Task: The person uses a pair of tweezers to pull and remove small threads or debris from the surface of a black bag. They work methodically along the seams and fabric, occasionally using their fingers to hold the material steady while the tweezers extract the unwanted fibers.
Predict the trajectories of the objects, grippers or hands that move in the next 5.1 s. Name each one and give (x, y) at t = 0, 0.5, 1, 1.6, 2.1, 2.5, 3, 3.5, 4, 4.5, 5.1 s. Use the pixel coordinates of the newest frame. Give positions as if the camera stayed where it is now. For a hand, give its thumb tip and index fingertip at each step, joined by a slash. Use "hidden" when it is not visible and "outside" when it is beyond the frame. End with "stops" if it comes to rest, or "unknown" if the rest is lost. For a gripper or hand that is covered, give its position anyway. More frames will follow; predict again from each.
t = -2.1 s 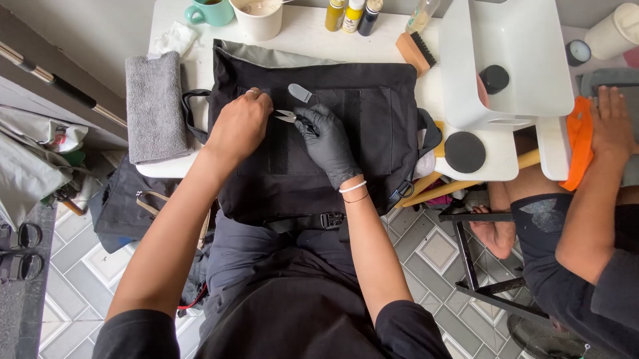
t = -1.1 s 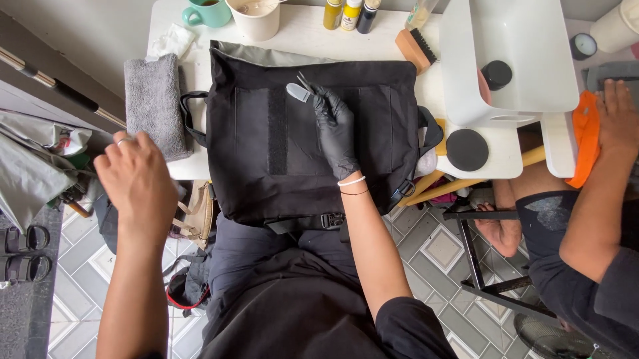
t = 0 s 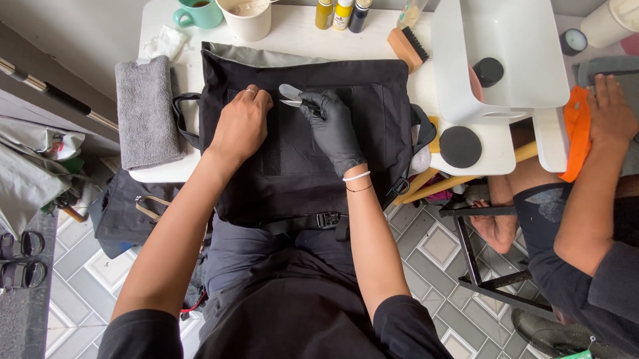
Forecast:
small metal thread snips with black handle: (302, 105) (298, 111) (288, 114) (292, 104) (302, 145) (299, 156) (289, 164) (281, 157) (297, 149) (304, 154) (304, 160)
left hand: (268, 105)/(264, 108) (267, 106)/(264, 112) (267, 109)/(265, 109) (164, 161)/(170, 145) (258, 160)/(256, 162) (262, 154)/(260, 156) (260, 149)/(256, 154) (260, 151)/(258, 152) (176, 169)/(169, 182) (277, 166)/(275, 149) (258, 149)/(260, 149)
right hand: (297, 107)/(298, 97) (299, 114)/(295, 105) (278, 113)/(274, 103) (289, 106)/(288, 94) (301, 148)/(301, 136) (299, 160)/(296, 146) (288, 169)/(288, 155) (281, 159)/(280, 148) (297, 151)/(295, 140) (300, 156)/(303, 145) (301, 163)/(302, 151)

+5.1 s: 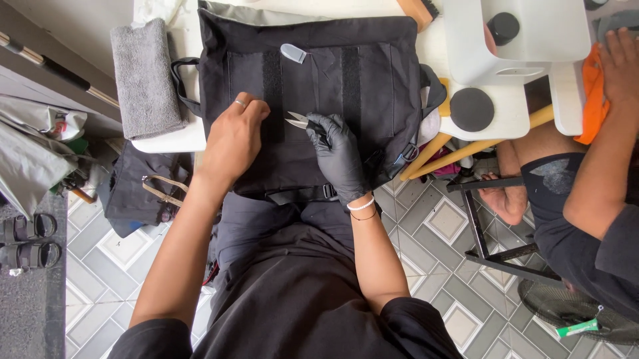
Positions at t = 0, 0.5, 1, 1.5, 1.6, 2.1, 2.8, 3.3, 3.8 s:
small metal thread snips with black handle: (309, 125) (305, 124) (288, 130) (282, 127) (282, 126) (312, 111) (314, 114) (315, 116) (311, 125)
left hand: (262, 113)/(263, 114) (266, 120)/(263, 122) (261, 120)/(257, 122) (255, 126)/(259, 118) (254, 124)/(252, 122) (231, 142)/(228, 126) (262, 128)/(258, 132) (278, 136)/(274, 137) (276, 142)/(276, 138)
right hand: (306, 128)/(307, 115) (305, 129)/(303, 116) (288, 133)/(288, 121) (282, 129)/(278, 120) (281, 127)/(279, 120) (313, 115)/(313, 104) (313, 118)/(314, 105) (313, 120)/(314, 108) (310, 129)/(310, 117)

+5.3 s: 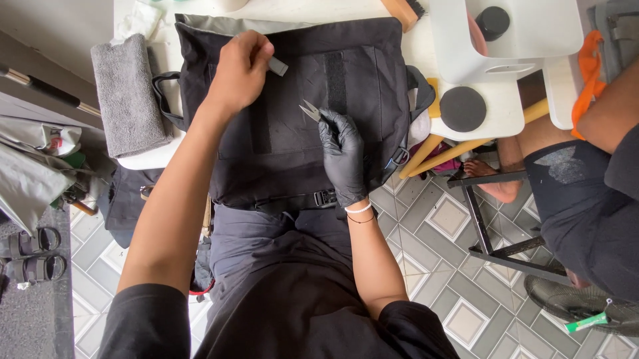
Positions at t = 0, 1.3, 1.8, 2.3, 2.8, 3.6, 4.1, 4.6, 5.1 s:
small metal thread snips with black handle: (319, 117) (308, 116) (275, 99) (227, 70) (225, 70) (279, 69) (279, 83) stops
left hand: (266, 47)/(265, 58) (211, 79)/(209, 80) (202, 70)/(204, 73) (201, 70)/(200, 73) (200, 72)/(201, 73) (81, 136)/(54, 122) (212, 67)/(208, 73) (218, 69)/(215, 53) (209, 61)/(213, 63)
right hand: (324, 123)/(321, 112) (311, 121)/(310, 110) (278, 106)/(277, 90) (229, 73)/(224, 64) (229, 70)/(219, 63) (285, 74)/(277, 63) (283, 90)/(281, 75) stops

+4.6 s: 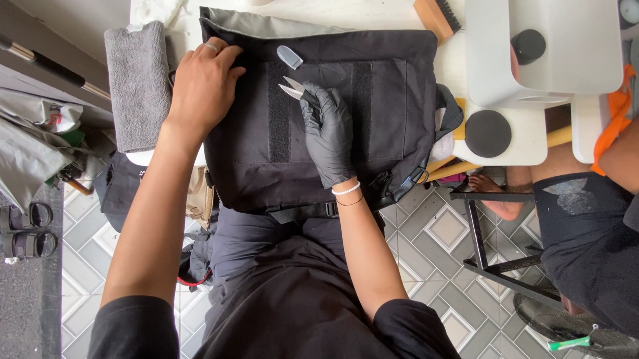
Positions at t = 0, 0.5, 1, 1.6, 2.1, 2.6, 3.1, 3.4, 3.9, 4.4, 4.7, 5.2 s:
small metal thread snips with black handle: (303, 94) (302, 94) (303, 94) (303, 96) (297, 95) (252, 70) (269, 56) (334, 72) (333, 80) (329, 80) (317, 77) (272, 65)
left hand: (240, 68)/(238, 51) (233, 60)/(236, 62) (229, 56)/(230, 59) (222, 66)/(228, 67) (227, 64)/(226, 67) (226, 64)/(225, 67) (193, 69)/(191, 87) (86, 161)/(64, 140) (228, 71)/(229, 55) (232, 57)/(227, 69) (232, 57)/(228, 63) (222, 44)/(220, 47)
right hand: (306, 103)/(306, 84) (306, 102)/(306, 84) (306, 103)/(307, 85) (306, 103)/(305, 86) (299, 101)/(301, 84) (260, 74)/(250, 59) (274, 63)/(271, 45) (338, 79)/(340, 63) (335, 89)/(338, 73) (330, 89)/(335, 71) (320, 86)/(321, 69) (277, 73)/(274, 54)

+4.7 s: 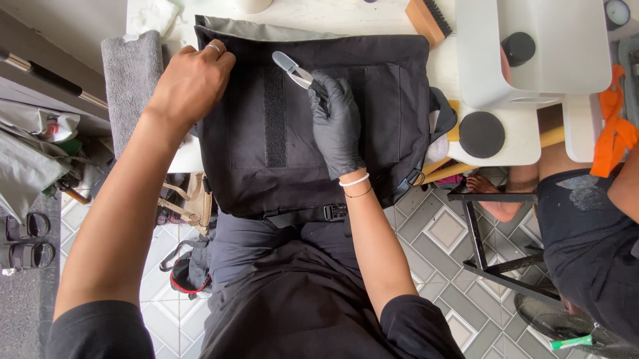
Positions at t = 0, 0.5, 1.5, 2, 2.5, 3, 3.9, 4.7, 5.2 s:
small metal thread snips with black handle: (312, 83) (267, 71) (268, 78) (260, 73) (263, 70) (264, 73) (263, 76) (277, 59) (314, 52)
left hand: (227, 65)/(223, 70) (217, 52)/(215, 55) (225, 65)/(220, 71) (222, 66)/(220, 70) (221, 63)/(216, 71) (230, 62)/(220, 69) (227, 67)/(219, 73) (198, 44)/(198, 29) (259, 79)/(247, 69)
right hand: (314, 91)/(315, 74) (272, 79)/(268, 61) (270, 84)/(268, 68) (259, 79)/(262, 66) (264, 75)/(266, 64) (265, 78)/(267, 63) (261, 82)/(265, 69) (284, 67)/(280, 57) (318, 66)/(313, 54)

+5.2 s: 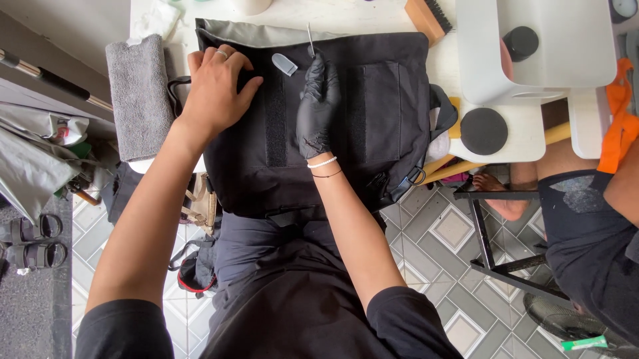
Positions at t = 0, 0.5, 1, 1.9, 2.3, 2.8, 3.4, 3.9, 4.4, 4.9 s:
small metal thread snips with black handle: (313, 52) (324, 55) (312, 55) (317, 86) (313, 86) (313, 89) (309, 94) (310, 93) (308, 91) (296, 82)
left hand: (260, 79)/(248, 70) (272, 84)/(275, 66) (277, 82)/(274, 85) (276, 79)/(273, 85) (265, 80)/(270, 81) (280, 85)/(279, 86) (279, 93)/(281, 82) (267, 78)/(268, 83) (280, 74)/(274, 80) (277, 71)/(270, 77)
right hand: (317, 65)/(313, 53) (329, 70)/(323, 58) (312, 70)/(314, 61) (320, 92)/(320, 82) (314, 92)/(316, 80) (312, 93)/(316, 82) (308, 98)/(312, 87) (307, 97)/(311, 87) (307, 95)/(308, 88) (297, 86)/(298, 76)

